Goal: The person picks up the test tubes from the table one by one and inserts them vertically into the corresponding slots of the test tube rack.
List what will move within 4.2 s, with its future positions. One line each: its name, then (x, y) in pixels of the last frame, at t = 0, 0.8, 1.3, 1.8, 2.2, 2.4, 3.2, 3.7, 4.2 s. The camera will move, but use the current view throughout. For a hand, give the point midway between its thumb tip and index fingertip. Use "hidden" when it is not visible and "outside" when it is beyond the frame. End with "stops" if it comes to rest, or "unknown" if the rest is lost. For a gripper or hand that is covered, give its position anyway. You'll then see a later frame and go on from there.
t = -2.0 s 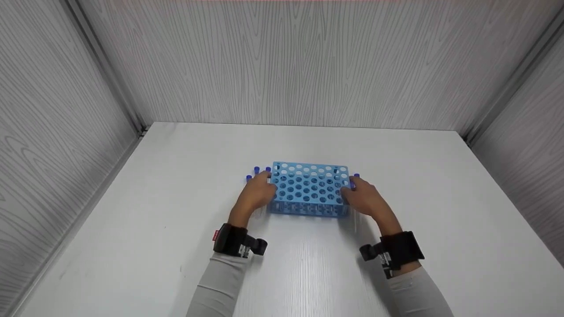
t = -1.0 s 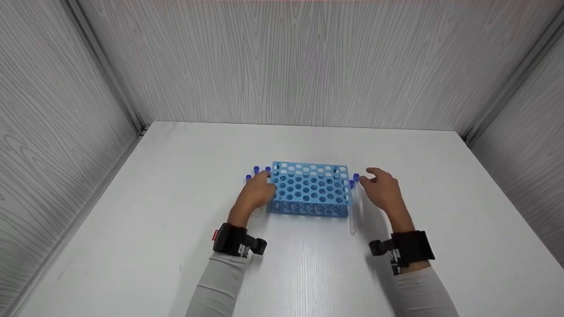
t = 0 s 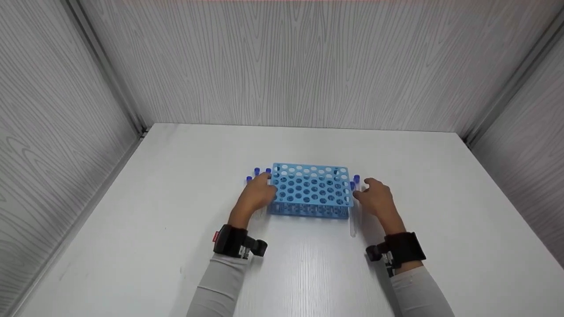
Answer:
clear test tube with blue cap: (359, 199) (360, 199) (360, 199) (361, 199) (361, 198) (362, 197) (366, 194) (369, 187) (373, 179)
right hand: (357, 182) (358, 186) (360, 189) (359, 192) (359, 192) (359, 191) (363, 186) (365, 180) (369, 170)

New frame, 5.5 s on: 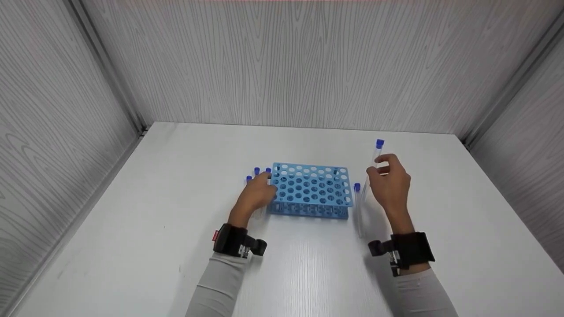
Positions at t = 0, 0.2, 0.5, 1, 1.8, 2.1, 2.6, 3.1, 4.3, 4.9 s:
clear test tube with blue cap: (371, 171) (371, 169) (371, 168) (371, 166) (368, 164) (366, 163) (357, 165) (352, 168) (343, 176) (341, 179)
right hand: (370, 159) (370, 157) (371, 156) (371, 155) (370, 154) (368, 154) (358, 157) (351, 160) (342, 172) (339, 174)

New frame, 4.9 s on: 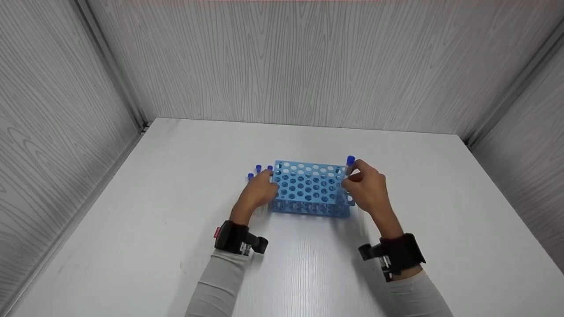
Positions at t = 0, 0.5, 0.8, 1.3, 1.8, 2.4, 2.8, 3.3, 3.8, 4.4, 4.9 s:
right hand: (342, 173) (341, 174) (341, 174) (341, 175) (341, 176) (341, 177) (339, 179) (346, 174) (350, 173) (356, 175) (356, 179)

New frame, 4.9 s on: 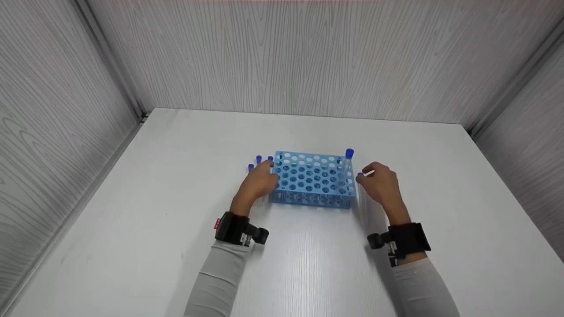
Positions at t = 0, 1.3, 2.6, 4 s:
right hand: (357, 170) (358, 181) (357, 185) (358, 179)

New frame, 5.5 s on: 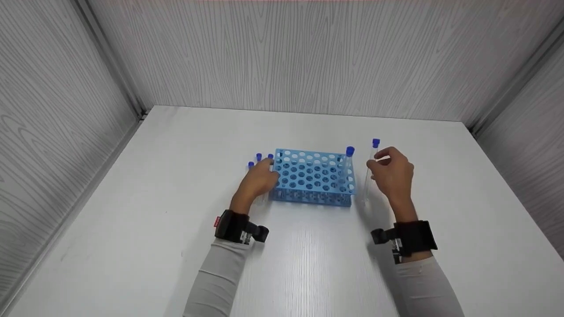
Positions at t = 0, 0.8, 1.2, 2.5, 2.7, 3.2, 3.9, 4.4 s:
clear test tube with blue cap: (370, 171) (374, 160) (373, 155) (355, 161) (354, 163) (352, 167) stops
right hand: (369, 154) (376, 144) (377, 140) (357, 149) (355, 152) (353, 157) stops

